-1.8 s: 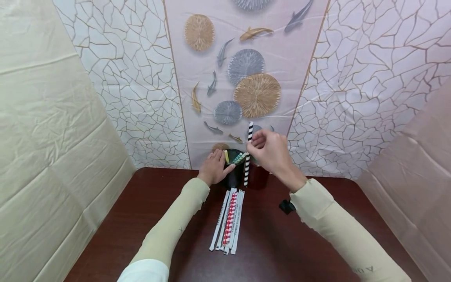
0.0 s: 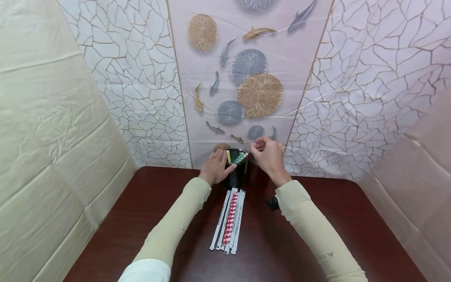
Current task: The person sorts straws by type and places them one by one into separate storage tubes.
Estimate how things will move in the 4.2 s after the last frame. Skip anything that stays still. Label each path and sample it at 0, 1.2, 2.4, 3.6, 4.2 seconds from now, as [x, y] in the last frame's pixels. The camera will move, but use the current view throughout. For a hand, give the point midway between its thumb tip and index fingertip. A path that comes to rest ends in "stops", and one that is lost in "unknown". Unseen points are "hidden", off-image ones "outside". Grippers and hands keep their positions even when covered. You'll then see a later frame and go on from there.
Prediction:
pink and white striped straw: [233, 219] [233, 219] [232, 217] [242, 212] [252, 194]
right hand: [256, 144] [245, 196] [238, 204] [244, 199] [253, 183]

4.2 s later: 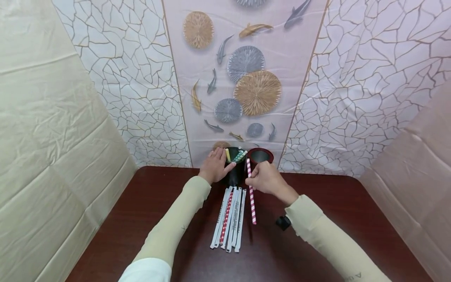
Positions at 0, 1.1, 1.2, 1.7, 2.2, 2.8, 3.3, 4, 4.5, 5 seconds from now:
pink and white striped straw: [252, 192] [248, 116] [247, 115] [242, 124] [235, 147] hidden hidden hidden hidden hidden
right hand: [253, 181] [254, 110] [254, 109] [247, 122] [241, 130] [243, 140] [240, 165] [235, 195] [232, 203] [232, 206]

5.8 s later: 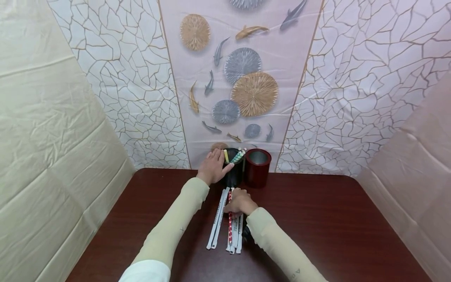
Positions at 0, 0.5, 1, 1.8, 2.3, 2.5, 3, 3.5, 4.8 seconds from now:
red straw with white pattern: [230, 218] [235, 213] [245, 201] [242, 141] [239, 127] [238, 128] [235, 154] stops
right hand: [233, 207] [238, 204] [247, 195] [246, 139] [243, 126] [242, 126] [239, 131] [251, 126] [268, 150]

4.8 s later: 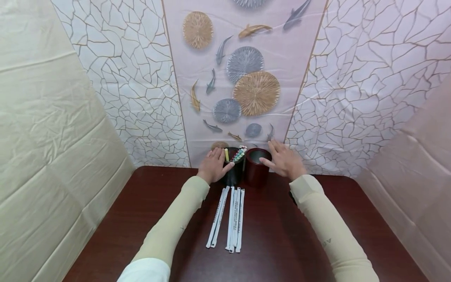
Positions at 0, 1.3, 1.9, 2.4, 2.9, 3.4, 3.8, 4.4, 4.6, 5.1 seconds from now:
white paper-wrapped straw: [216, 218] [216, 218] [216, 218] [216, 218] [216, 218] [216, 218] [217, 217] [214, 205] [215, 197] [225, 170]

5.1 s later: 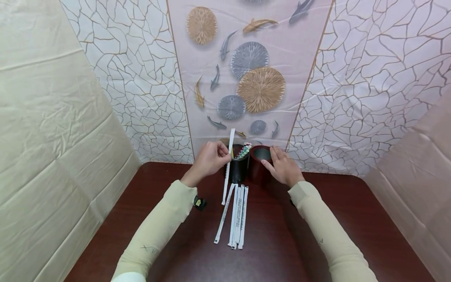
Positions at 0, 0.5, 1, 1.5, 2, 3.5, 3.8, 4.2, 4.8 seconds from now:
white paper-wrapped straw: [228, 167] [248, 133] [261, 127] [262, 156] stops
left hand: [233, 156] [251, 127] [264, 122] [262, 136] [244, 148] [229, 203] stops

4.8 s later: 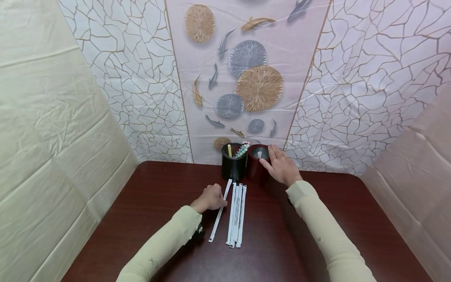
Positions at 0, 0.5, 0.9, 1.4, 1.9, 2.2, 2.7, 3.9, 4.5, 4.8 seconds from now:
white paper-wrapped straw: [220, 211] [222, 202] [226, 188] [237, 146] [248, 121] [253, 116] [255, 126] [265, 152] stops
left hand: [226, 202] [229, 195] [233, 179] [242, 145] [253, 121] [256, 117] [259, 127] [235, 159] [230, 184] [234, 192]

